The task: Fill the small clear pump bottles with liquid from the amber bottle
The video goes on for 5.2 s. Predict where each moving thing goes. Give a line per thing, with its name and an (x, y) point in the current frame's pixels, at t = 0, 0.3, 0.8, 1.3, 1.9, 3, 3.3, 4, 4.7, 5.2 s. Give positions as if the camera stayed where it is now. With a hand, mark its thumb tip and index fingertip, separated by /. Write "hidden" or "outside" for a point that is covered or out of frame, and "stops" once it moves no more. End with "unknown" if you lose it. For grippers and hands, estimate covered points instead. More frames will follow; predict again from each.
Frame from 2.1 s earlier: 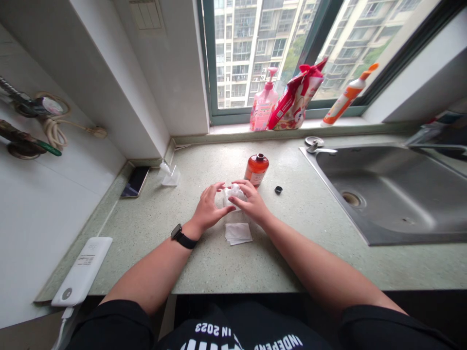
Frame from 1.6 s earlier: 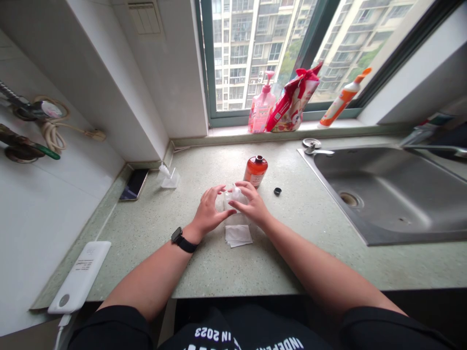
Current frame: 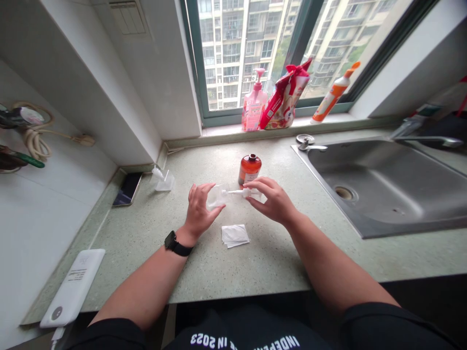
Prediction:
white pump head with tube: (248, 193) (254, 194) (299, 176) (295, 189) (293, 190) stops
amber bottle: (250, 170) (250, 170) (250, 170) (250, 170) (250, 170) (250, 170) (249, 176) (247, 178) stops
right hand: (246, 197)/(242, 189) (251, 198)/(246, 191) (294, 180)/(292, 173) (294, 193)/(291, 190) (293, 193)/(291, 189) (251, 183)/(261, 156) (246, 185)/(256, 162) (241, 188)/(250, 170) (246, 186)/(246, 170) (249, 184)/(245, 169)

